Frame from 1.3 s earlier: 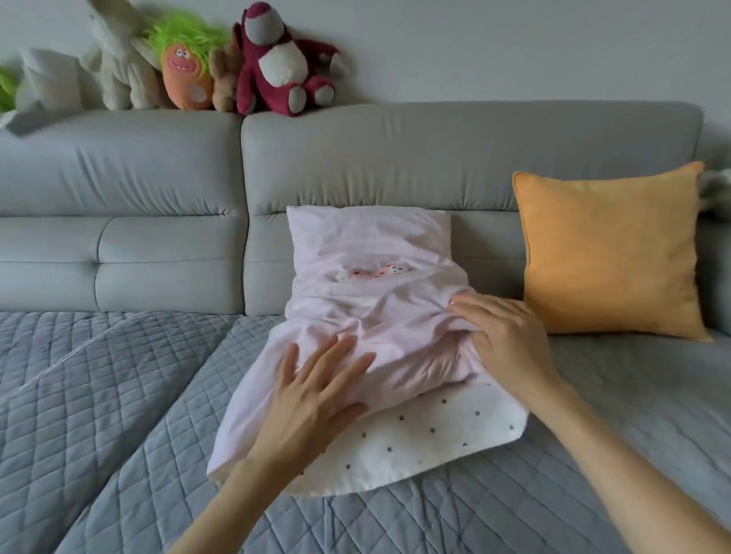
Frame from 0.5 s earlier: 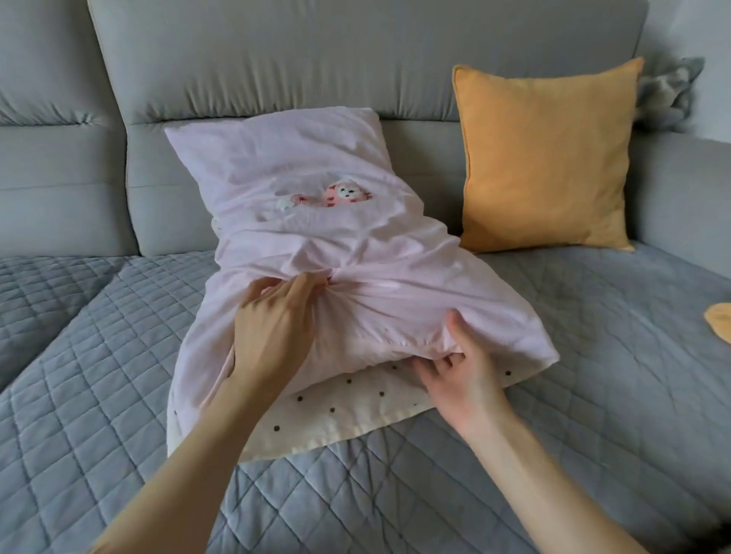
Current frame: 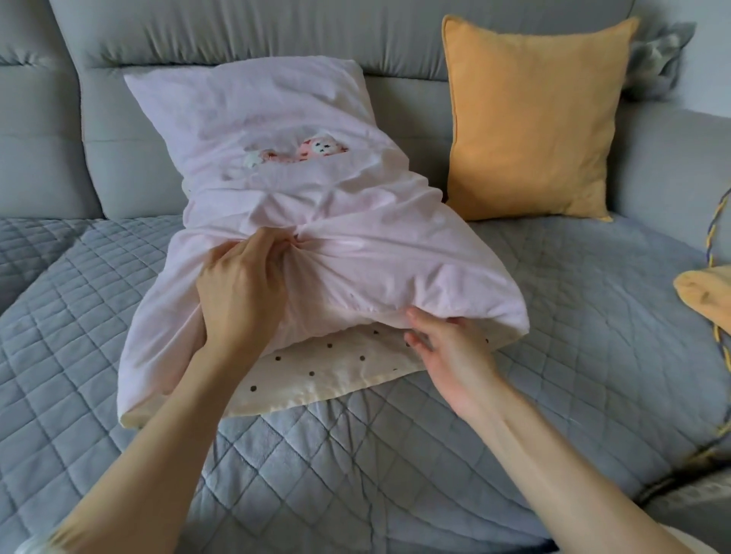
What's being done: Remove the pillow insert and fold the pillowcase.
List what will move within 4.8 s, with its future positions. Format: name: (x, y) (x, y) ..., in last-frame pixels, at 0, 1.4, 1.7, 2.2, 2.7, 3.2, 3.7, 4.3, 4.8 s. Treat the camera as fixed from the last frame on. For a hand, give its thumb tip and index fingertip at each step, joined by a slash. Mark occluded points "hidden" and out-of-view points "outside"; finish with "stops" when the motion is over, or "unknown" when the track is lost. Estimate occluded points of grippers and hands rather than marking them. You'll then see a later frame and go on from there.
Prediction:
pale pink and polka-dot pillowcase: (318, 228) (316, 240) (317, 239) (317, 232) (316, 229) (329, 207) (310, 203) (221, 190) (281, 239)
pink flower-print pillow insert: hidden hidden hidden hidden hidden (424, 283) (422, 279) (408, 244) (406, 333)
left hand: (272, 244)/(283, 243) (360, 297)/(363, 304) (378, 300)/(371, 291) (379, 297)/(356, 289) (463, 284)/(479, 249) (460, 207)/(456, 216) (427, 216)/(441, 223) (441, 134)/(379, 158) (376, 240)/(362, 255)
right hand: (402, 314)/(406, 297) (447, 274)/(389, 293) (445, 291)/(422, 289) (497, 260)/(472, 242) (527, 244)/(519, 196) (454, 244)/(466, 179) (453, 224)/(457, 161) (460, 127)/(417, 123) (423, 255)/(414, 260)

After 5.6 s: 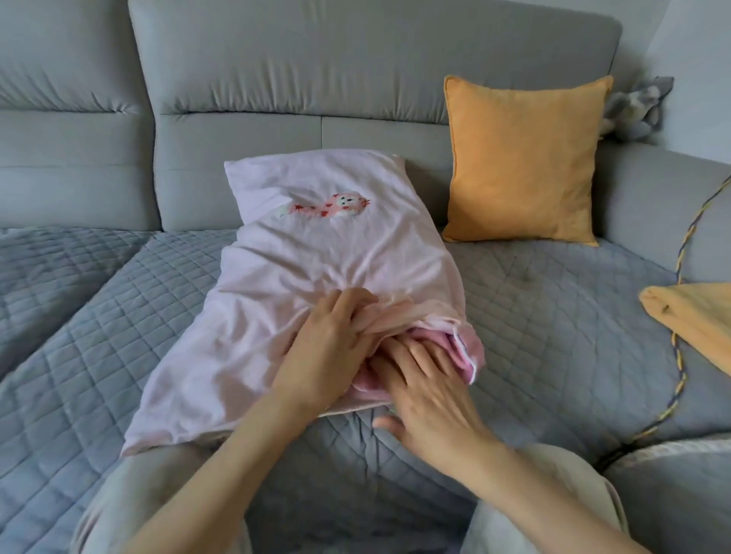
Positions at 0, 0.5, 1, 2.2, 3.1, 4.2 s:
pale pink and polka-dot pillowcase: (320, 280) (277, 205) (289, 174) (323, 266) (366, 298) (404, 214)
pink flower-print pillow insert: (428, 348) (367, 261) (316, 246) (432, 377) (374, 204) (516, 186)
left hand: (373, 324)/(374, 302) (324, 283)/(300, 248) (210, 196)/(194, 168) (248, 329)/(247, 337) (278, 204)/(282, 229) (412, 73)/(404, 78)
right hand: (380, 422)/(377, 369) (381, 226)/(366, 221) (369, 222)/(372, 233) (272, 372)/(275, 383) (432, 103)/(426, 131) (633, 150)/(612, 160)

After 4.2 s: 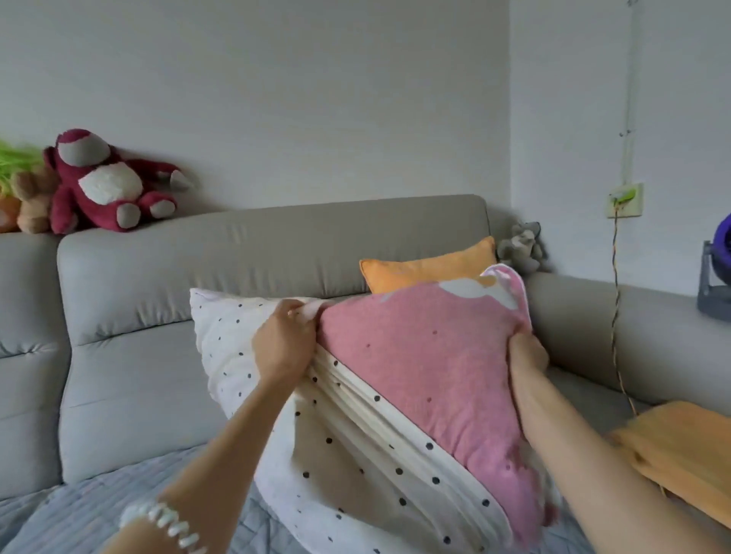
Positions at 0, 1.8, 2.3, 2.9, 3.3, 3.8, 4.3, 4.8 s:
pale pink and polka-dot pillowcase: (331, 440) outside outside outside outside outside outside outside
pink flower-print pillow insert: (440, 371) (169, 290) (350, 527) (331, 517) (321, 532) outside (283, 548) outside
left hand: (310, 303)/(306, 303) (67, 172)/(80, 122) outside/(302, 523) outside outside outside outside outside
right hand: (525, 329)/(514, 333) (223, 219)/(171, 226) outside/(381, 522) (320, 539)/(321, 543) (313, 552)/outside (321, 507)/(324, 533) (409, 498)/(423, 530) outside

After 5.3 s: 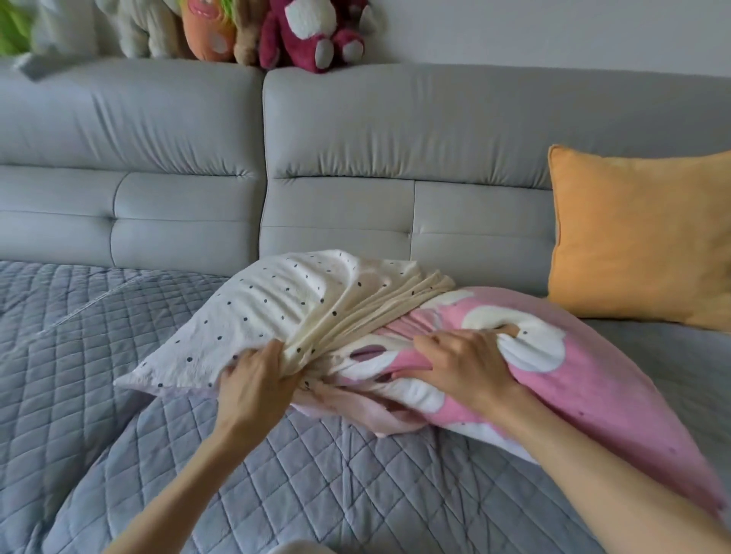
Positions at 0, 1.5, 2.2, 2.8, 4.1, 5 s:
pale pink and polka-dot pillowcase: (286, 320) (308, 309) (343, 229) (317, 241) (274, 282) (325, 283)
pink flower-print pillow insert: (514, 371) (502, 379) (580, 324) (623, 354) (510, 372) (509, 327)
left hand: (298, 362)/(280, 360) (448, 287)/(442, 286) (431, 268)/(437, 251) (456, 272)/(445, 252) (233, 233)/(252, 218) (303, 338)/(273, 290)
right hand: (391, 366)/(424, 351) (474, 303)/(486, 311) (520, 302)/(567, 292) (501, 306)/(552, 313) (375, 324)/(376, 308) (382, 372)/(389, 319)

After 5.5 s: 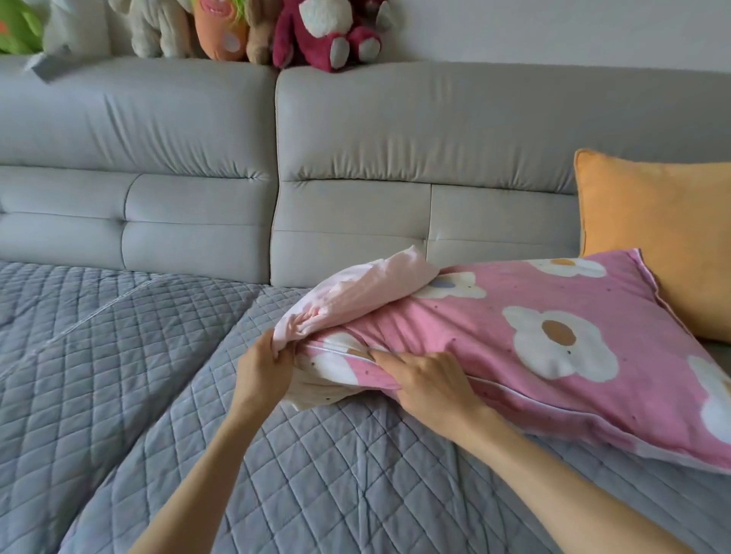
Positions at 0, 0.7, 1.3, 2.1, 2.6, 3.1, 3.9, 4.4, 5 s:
pale pink and polka-dot pillowcase: (343, 303) (340, 315) (332, 304) (293, 314) (304, 353) (257, 198) (518, 221) (508, 163) (486, 358)
pink flower-print pillow insert: (520, 348) (507, 384) (499, 376) stops
left hand: (282, 342)/(287, 343) (297, 387)/(297, 345) (322, 328)/(295, 342) (389, 353)/(413, 306) (274, 360)/(287, 363) (194, 129)/(215, 97) outside outside (404, 449)/(406, 340)
right hand: (391, 389)/(371, 353) (451, 483)/(397, 455) (389, 384)/(378, 384) (397, 271)/(368, 304) (348, 289)/(333, 277) (424, 58)/(421, 67) (523, 106)/(517, 93) outside (584, 420)/(596, 388)

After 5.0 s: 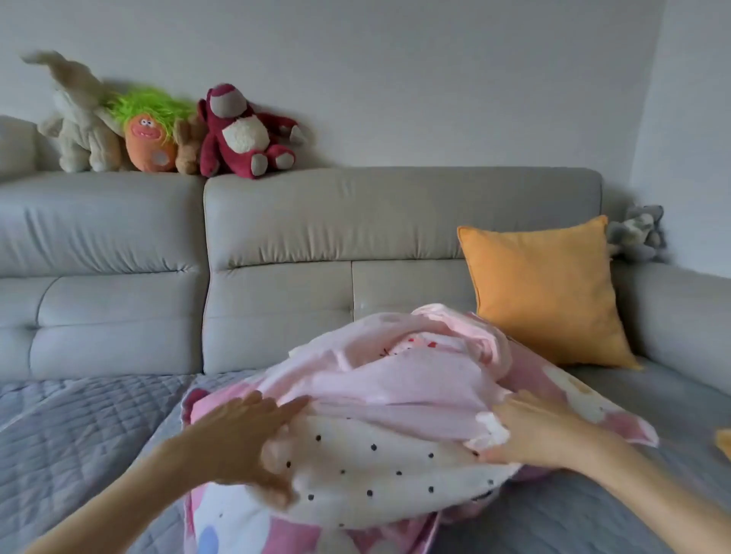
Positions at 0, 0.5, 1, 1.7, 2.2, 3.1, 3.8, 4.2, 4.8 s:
pale pink and polka-dot pillowcase: (383, 411) (394, 274) (339, 316) (344, 260) (329, 336) (378, 243) (388, 212) (384, 288) (481, 405)
left hand: (307, 507)/(318, 407) (330, 190)/(328, 201) (294, 212)/(313, 181) (307, 215)/(281, 164) (275, 272)/(257, 278) (306, 196)/(303, 200) (328, 182)/(330, 176) unknown
right hand: (464, 451)/(476, 422) (493, 184)/(477, 178) (421, 240)/(459, 199) (478, 117)/(485, 130) (479, 309)/(477, 309) (462, 203)/(452, 201) (461, 167)/(457, 160) (474, 263)/(479, 271) (653, 455)/(633, 416)

